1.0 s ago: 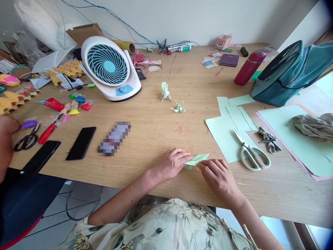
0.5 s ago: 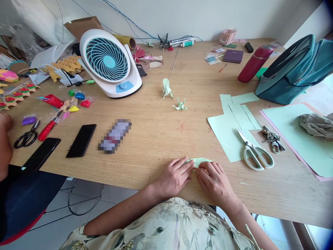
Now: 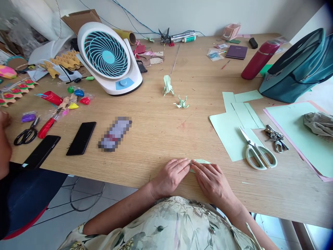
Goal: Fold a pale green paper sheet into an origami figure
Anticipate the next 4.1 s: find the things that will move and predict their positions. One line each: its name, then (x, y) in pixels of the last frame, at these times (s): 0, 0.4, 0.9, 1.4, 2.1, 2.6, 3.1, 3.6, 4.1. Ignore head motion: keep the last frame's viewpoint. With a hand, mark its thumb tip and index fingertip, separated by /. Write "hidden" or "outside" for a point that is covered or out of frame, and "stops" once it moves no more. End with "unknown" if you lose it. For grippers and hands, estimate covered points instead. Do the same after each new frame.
folded pale green origami paper: (197, 163) (197, 163) (193, 164) (195, 164) (190, 164) (189, 164) stops
left hand: (187, 174)/(193, 166) (185, 178)/(191, 166) (180, 177)/(186, 168) (193, 169)/(191, 171) (182, 167)/(182, 170) (182, 166)/(181, 168) (179, 165)/(178, 168) stops
right hand: (198, 175)/(190, 166) (199, 176)/(189, 165) (199, 177)/(192, 171) (198, 174)/(195, 173) (198, 169)/(195, 171) (197, 168)/(194, 170) (196, 166)/(195, 168) stops

